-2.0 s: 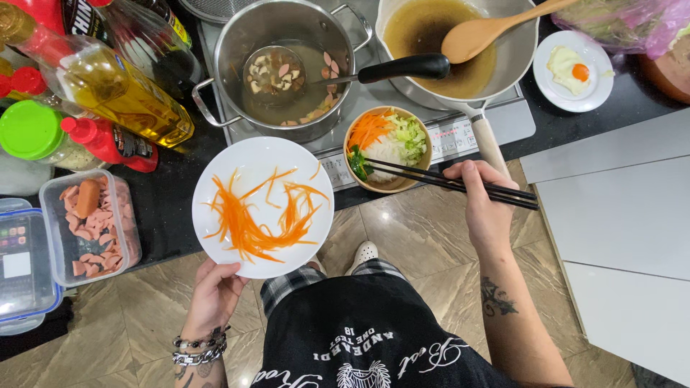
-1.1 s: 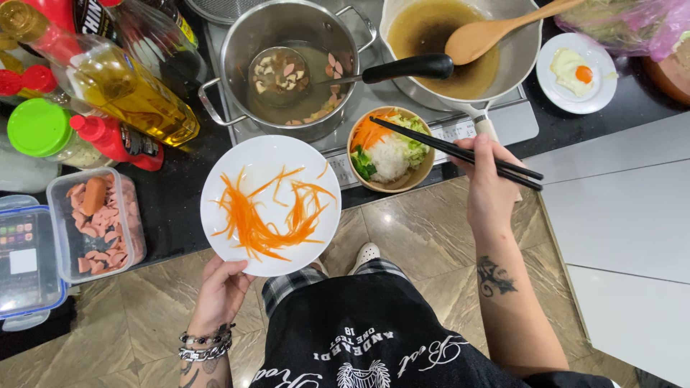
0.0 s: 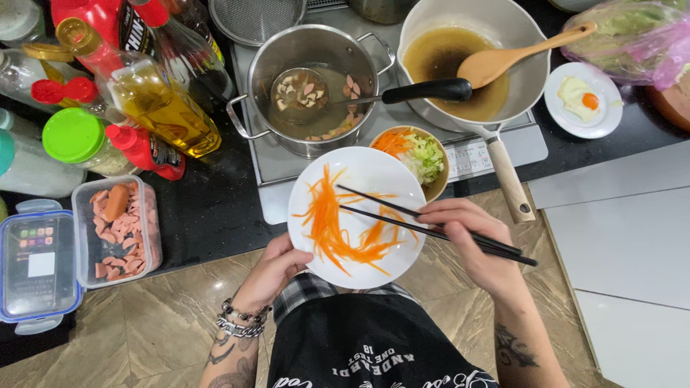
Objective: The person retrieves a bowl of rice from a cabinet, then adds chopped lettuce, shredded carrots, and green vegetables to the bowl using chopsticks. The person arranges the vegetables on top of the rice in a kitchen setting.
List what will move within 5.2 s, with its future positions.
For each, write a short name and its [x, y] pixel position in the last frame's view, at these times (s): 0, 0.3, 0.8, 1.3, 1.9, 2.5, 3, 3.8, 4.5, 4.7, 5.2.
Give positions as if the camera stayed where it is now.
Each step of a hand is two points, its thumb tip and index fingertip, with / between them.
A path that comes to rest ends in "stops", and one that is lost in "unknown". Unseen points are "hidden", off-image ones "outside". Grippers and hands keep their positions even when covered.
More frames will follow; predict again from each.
large white plate: [357, 218] [374, 218] [380, 209] [365, 207] [348, 211] [345, 216] [340, 220] [344, 220] [347, 220] [349, 219] [352, 224]
pair of black chopsticks: [438, 228] [447, 245] [442, 244] [448, 265] [447, 248] [462, 216] [450, 204] [464, 183] [481, 164] [478, 170] [454, 173]
shredded carrots: [341, 224] [353, 232] [369, 231] [369, 214] [364, 206] [369, 201] [371, 199] [376, 183] [380, 185] [382, 184] [385, 188]
left hand: [307, 253]/[320, 235] [320, 247]/[333, 229] [328, 243]/[340, 225] [320, 244]/[330, 228] [306, 249]/[317, 234] [305, 254]/[315, 239] [300, 258]/[310, 242] [303, 257]/[313, 243] stops
right hand: [448, 222]/[428, 220] [451, 235]/[434, 235] [440, 234]/[428, 236] [450, 264]/[436, 260] [449, 248]/[436, 240] [462, 217]/[453, 205] [452, 199]/[441, 197] [485, 172]/[465, 175] [483, 157]/[473, 157] [482, 169]/[474, 171] [468, 160]/[458, 167]

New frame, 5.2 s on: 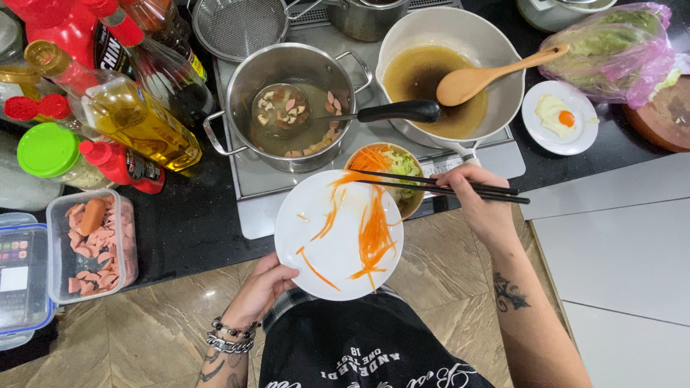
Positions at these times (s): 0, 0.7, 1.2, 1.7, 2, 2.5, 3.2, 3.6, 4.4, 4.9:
large white plate: [340, 235] [332, 237] [332, 232] [340, 226] [339, 223] [338, 218] [329, 220] [327, 221] [307, 231] [287, 238]
pair of black chopsticks: [439, 186] [430, 161] [478, 171] [459, 267] [475, 256] [467, 258] [458, 235] [455, 206] [437, 184] [453, 206]
shredded carrots: [372, 200] [365, 199] [368, 206] [376, 212] [382, 209] [379, 195] [372, 173] [367, 165] [363, 167] [370, 166]
left hand: [293, 266]/[304, 254] [287, 271]/[300, 260] [288, 268]/[300, 257] [297, 265]/[309, 250] [296, 263]/[308, 247] [302, 264]/[310, 245] [299, 269]/[306, 251] [298, 269]/[305, 251] [275, 283]/[283, 264] [250, 291]/[258, 270]
right hand: [452, 174]/[443, 181] [431, 155]/[429, 158] [482, 165]/[475, 172] [462, 260]/[456, 255] [474, 247]/[463, 247] [465, 245]/[457, 243] [457, 223]/[450, 219] [462, 195]/[452, 195] [433, 181]/[431, 178] [450, 192]/[448, 196]

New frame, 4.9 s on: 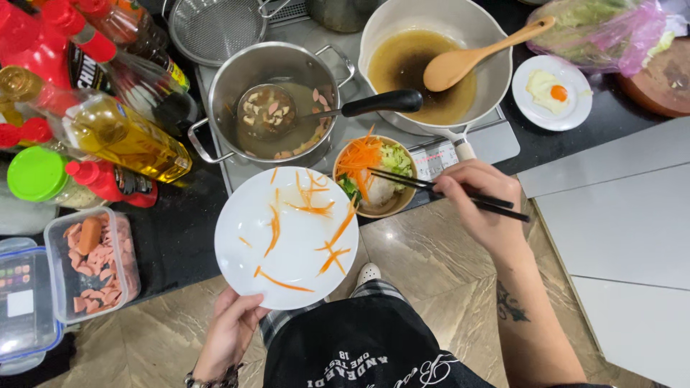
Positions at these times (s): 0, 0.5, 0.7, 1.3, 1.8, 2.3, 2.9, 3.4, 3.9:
large white plate: [287, 238] [280, 243] [281, 242] [299, 240] [310, 241] [313, 238] [315, 236] [337, 225] [357, 212]
pair of black chopsticks: [447, 192] [433, 213] [432, 223] [448, 204] [463, 198] [449, 197] [455, 191] [526, 258] [478, 292]
shredded carrots: [359, 158] [366, 159] [371, 161] [387, 160] [391, 161] [393, 160] [393, 158] [397, 151] [397, 151]
left hand: [255, 294]/[261, 272] [244, 299]/[252, 279] [247, 296]/[255, 275] [259, 289]/[270, 268] [268, 285]/[281, 268] [271, 282]/[283, 266] [272, 277]/[286, 260] [293, 267]/[305, 250] [315, 255]/[326, 235]
right hand: [443, 178]/[442, 182] [421, 205]/[431, 206] [425, 211]/[433, 212] [443, 192]/[450, 193] [449, 202]/[458, 193] [456, 189]/[453, 191] [469, 183]/[462, 186] [559, 244]/[520, 248] [497, 283]/[476, 287]

